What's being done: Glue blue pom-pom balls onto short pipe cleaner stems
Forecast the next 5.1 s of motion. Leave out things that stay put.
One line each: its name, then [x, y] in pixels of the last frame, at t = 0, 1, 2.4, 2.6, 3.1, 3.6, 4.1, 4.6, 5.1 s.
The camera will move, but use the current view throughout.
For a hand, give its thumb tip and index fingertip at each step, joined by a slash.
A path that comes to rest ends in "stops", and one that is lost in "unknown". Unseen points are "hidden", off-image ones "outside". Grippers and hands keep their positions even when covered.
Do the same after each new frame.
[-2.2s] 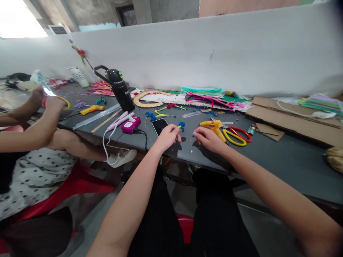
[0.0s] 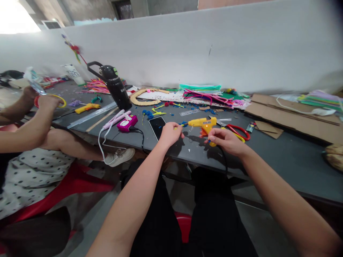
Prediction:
right hand: [210, 138]/[210, 141] [210, 138]/[208, 141] [219, 124]/[218, 126] unknown

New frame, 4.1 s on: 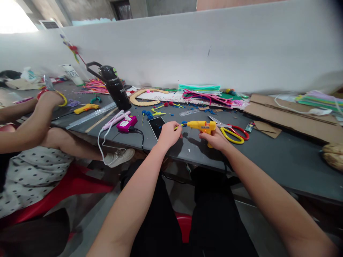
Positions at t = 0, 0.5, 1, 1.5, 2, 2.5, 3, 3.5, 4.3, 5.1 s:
yellow hot glue gun: [204, 126] [204, 126] [208, 127] [212, 127] [217, 125] stops
yellow pipe cleaner stem with blue pom-pom: [183, 124] [183, 124] [181, 123] [184, 122] [188, 122] [187, 119] [187, 120] [192, 123] [191, 122] [190, 125]
left hand: [181, 128]/[182, 133] [181, 128]/[182, 134] [179, 125]/[181, 132] [182, 124]/[183, 131] [186, 124]/[185, 131] [187, 122]/[186, 128] [186, 123]/[185, 128] [188, 127]/[187, 131] [189, 126]/[188, 133] [187, 129]/[186, 136]

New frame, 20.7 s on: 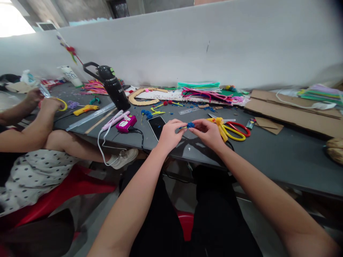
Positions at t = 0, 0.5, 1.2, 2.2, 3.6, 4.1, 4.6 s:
left hand: [186, 129]/[189, 126] [185, 128]/[189, 127] [185, 129]/[189, 129] [185, 130]/[188, 130] [184, 132]/[184, 136] stops

